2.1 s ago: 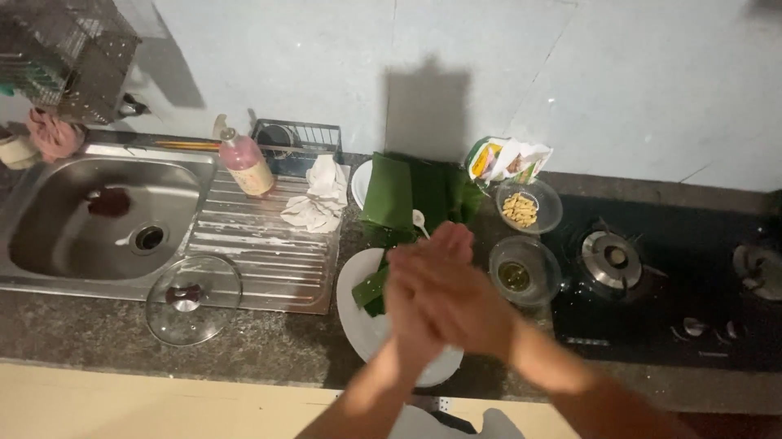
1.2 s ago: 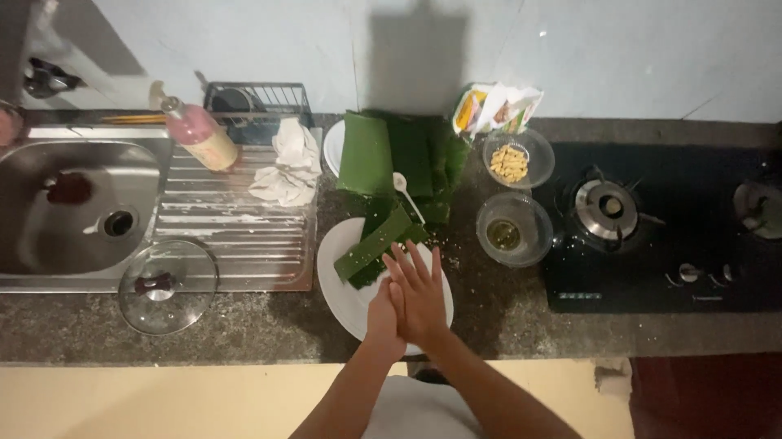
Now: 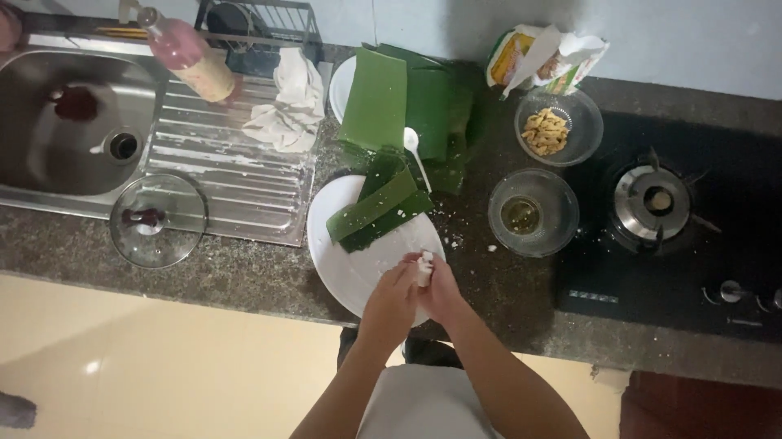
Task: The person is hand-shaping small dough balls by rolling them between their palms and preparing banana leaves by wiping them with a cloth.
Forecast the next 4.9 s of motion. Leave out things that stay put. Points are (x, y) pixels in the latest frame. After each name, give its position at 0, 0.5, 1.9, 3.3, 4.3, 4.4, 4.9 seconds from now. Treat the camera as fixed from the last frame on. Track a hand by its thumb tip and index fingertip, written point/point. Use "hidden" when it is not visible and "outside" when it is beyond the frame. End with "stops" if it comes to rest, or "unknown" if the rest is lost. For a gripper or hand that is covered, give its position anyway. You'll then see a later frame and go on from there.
white dough lump: (424, 268) (393, 274) (404, 259) (394, 260) (390, 246) (392, 245) (398, 246)
left hand: (418, 285)/(419, 276) (381, 258)/(387, 254) (413, 259)/(411, 256) (390, 278)/(387, 249) (371, 282)/(370, 252) (376, 281)/(371, 248) (390, 279)/(384, 252)
right hand: (423, 255)/(404, 253) (401, 253)/(400, 271) (432, 285)/(434, 273) (393, 277)/(403, 249) (399, 256)/(402, 241) (399, 254)/(403, 241) (411, 252)/(411, 240)

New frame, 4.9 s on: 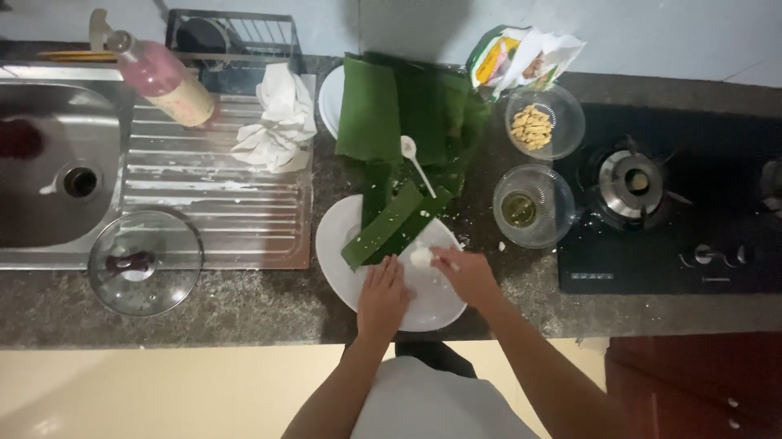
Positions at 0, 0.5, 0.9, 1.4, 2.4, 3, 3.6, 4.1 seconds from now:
white dough lump: (420, 257) (434, 278) (432, 279) (443, 279) (445, 293) (445, 284) (441, 282) (438, 281)
left hand: (411, 290)/(401, 264) (430, 289)/(430, 267) (429, 284)/(432, 272) (429, 282)/(432, 271) (444, 294)/(448, 278) (453, 293)/(444, 266) (442, 293)/(451, 275) (430, 270)/(446, 269)
right hand: (434, 262)/(432, 250) (437, 291)/(439, 268) (438, 287)/(437, 275) (449, 285)/(450, 290) (449, 277)/(436, 286) (442, 279)/(441, 276) (451, 278)/(443, 281) (441, 282)/(438, 272)

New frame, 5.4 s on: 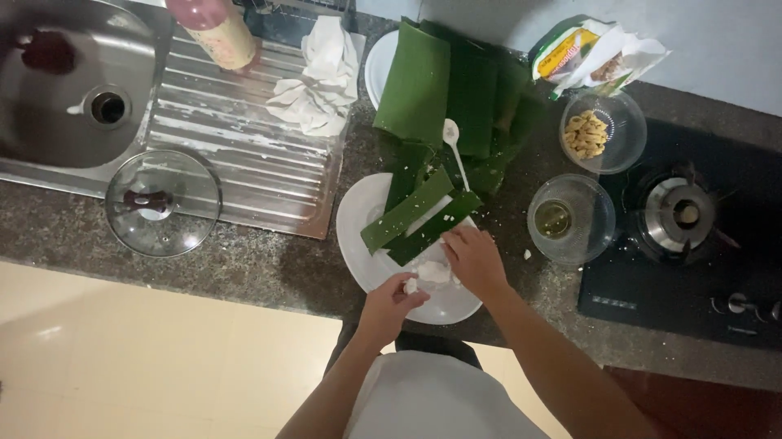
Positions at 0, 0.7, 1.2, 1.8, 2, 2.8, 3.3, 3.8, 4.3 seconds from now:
white dough lump: (428, 274) (446, 274) (445, 271) (445, 271) (445, 271) (460, 266) (457, 269) (453, 275) (448, 266)
light green banana leaf strip: (407, 210) (407, 210) (426, 195) (399, 198) (389, 198) (380, 218) stops
dark green banana leaf strip: (434, 228) (434, 228) (446, 206) (387, 230) (381, 232) (377, 243) stops
left hand: (424, 292)/(413, 274) (435, 307)/(442, 295) (429, 239)/(420, 200) (382, 226)/(379, 192) (374, 230)/(371, 197) (463, 274)/(448, 260) (457, 281)/(450, 266) (449, 293)/(447, 261) (442, 279)/(439, 270)
right hand: (443, 247)/(445, 240) (472, 288)/(469, 279) (486, 297)/(494, 282) (532, 255)/(535, 256) (515, 263)/(517, 260) (508, 254)/(505, 243) (506, 254)/(506, 250) (470, 279)/(475, 275) (454, 275)/(457, 279)

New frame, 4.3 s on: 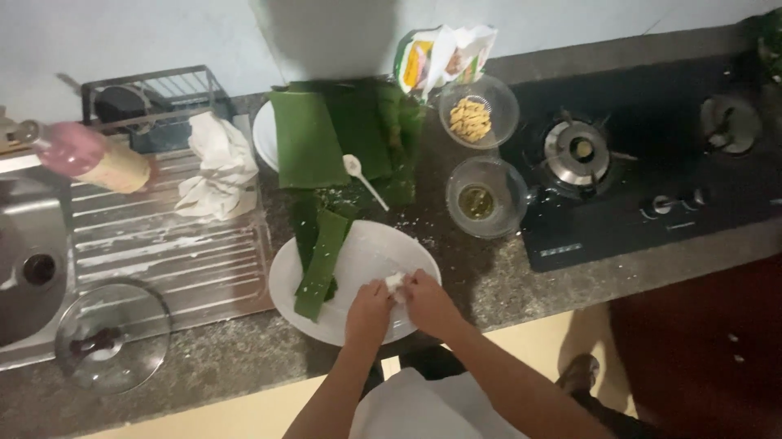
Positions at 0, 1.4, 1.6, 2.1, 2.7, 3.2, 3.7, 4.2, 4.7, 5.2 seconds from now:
white dough lump: (395, 284) (384, 292) (386, 292) (385, 285) (388, 313) (373, 311) (359, 307) stops
light green banana leaf strip: (323, 263) (323, 263) (323, 263) (323, 263) (323, 263) (326, 247) (345, 246) (339, 252) (280, 281) (149, 395)
dark green banana leaf strip: (331, 288) (331, 288) (331, 288) (331, 288) (331, 288) (339, 264) (348, 236) (341, 248) (311, 258) (277, 282)
left hand: (393, 298)/(387, 291) (378, 313)/(377, 296) (384, 335)/(380, 304) (393, 335)/(379, 295) (377, 324)/(381, 307) (318, 294)/(326, 306) (308, 272)/(311, 286) (291, 282)/(297, 266) (199, 317)/(209, 287) (67, 423)/(71, 387)
right hand: (401, 290)/(407, 292) (394, 312)/(387, 295) (382, 336)/(375, 302) (382, 330)/(371, 294) (384, 327)/(378, 299) (361, 293)/(360, 288) (368, 308)/(365, 304) (369, 315)/(370, 309) (294, 269)/(298, 243) (191, 223)/(190, 186)

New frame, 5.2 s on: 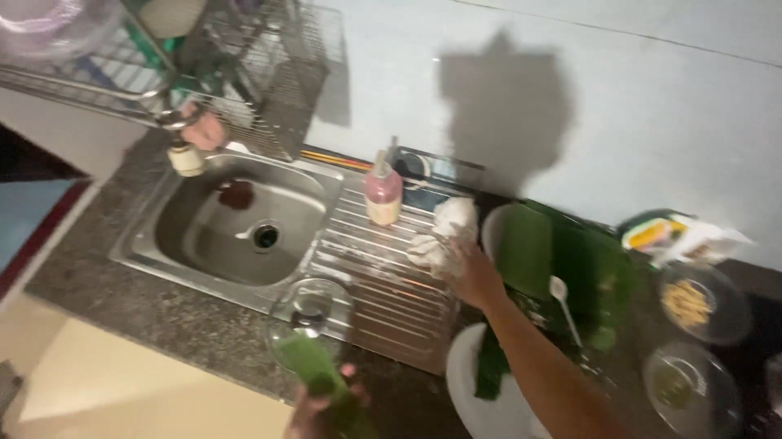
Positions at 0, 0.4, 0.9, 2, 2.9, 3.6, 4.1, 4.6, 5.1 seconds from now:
light green banana leaf strip: (325, 384) (344, 381) (408, 300) (351, 261) (370, 275) (328, 286) (351, 287) (303, 259) (477, 396)
dark green banana leaf strip: (549, 369) (550, 378) (550, 392) stops
white cloth: (445, 240) (448, 249) (438, 280) (385, 267) (396, 313) (415, 303) (409, 324) (415, 299) (459, 249)
left hand: (333, 382)/(331, 353) (307, 361)/(343, 350) (399, 294)/(413, 282) (356, 264)/(370, 266) (385, 299)/(384, 298) (322, 289)/(324, 274) (346, 284)/(335, 281) (304, 272)/(296, 266) (473, 385)/(469, 385)
right hand: (448, 274)/(455, 246) (441, 252)/(459, 232) (459, 287)/(439, 245) (392, 305)/(359, 292) (401, 327)/(384, 310) (430, 322)/(411, 298) (416, 327)/(399, 315) (431, 307)/(420, 289) (480, 232)/(464, 218)

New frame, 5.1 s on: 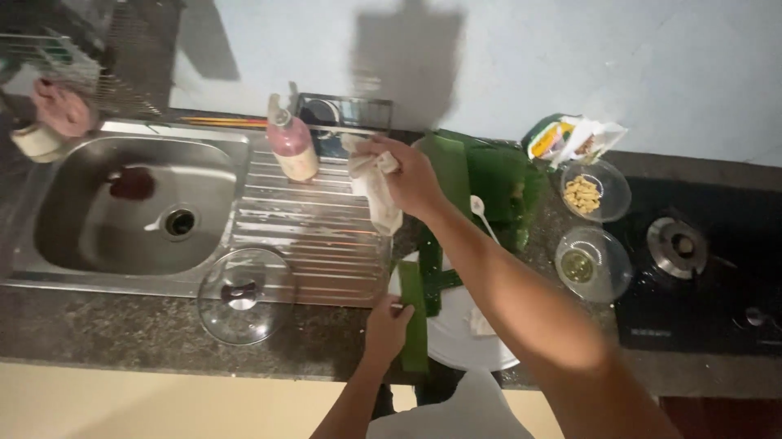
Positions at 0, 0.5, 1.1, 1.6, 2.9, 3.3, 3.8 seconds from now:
light green banana leaf strip: (413, 315) (453, 298) (446, 306) stops
dark green banana leaf strip: (450, 279) (450, 279) (466, 259) (340, 305) (220, 258) (209, 276) (235, 247)
white cloth: (375, 185) (392, 170) (404, 183) (375, 196) (281, 281) (317, 308) (352, 270)
left hand: (411, 307)/(408, 309) (441, 285)/(436, 285) (440, 264)/(440, 253) (353, 299)/(340, 272) (251, 266)/(261, 257) (218, 256)/(225, 248) (230, 228)/(240, 213)
right hand: (379, 155)/(361, 145) (402, 137)/(380, 125) (418, 151)/(396, 139) (388, 172)/(367, 158) (288, 317)/(267, 305) (339, 309)/(305, 293) (360, 306)/(334, 284)

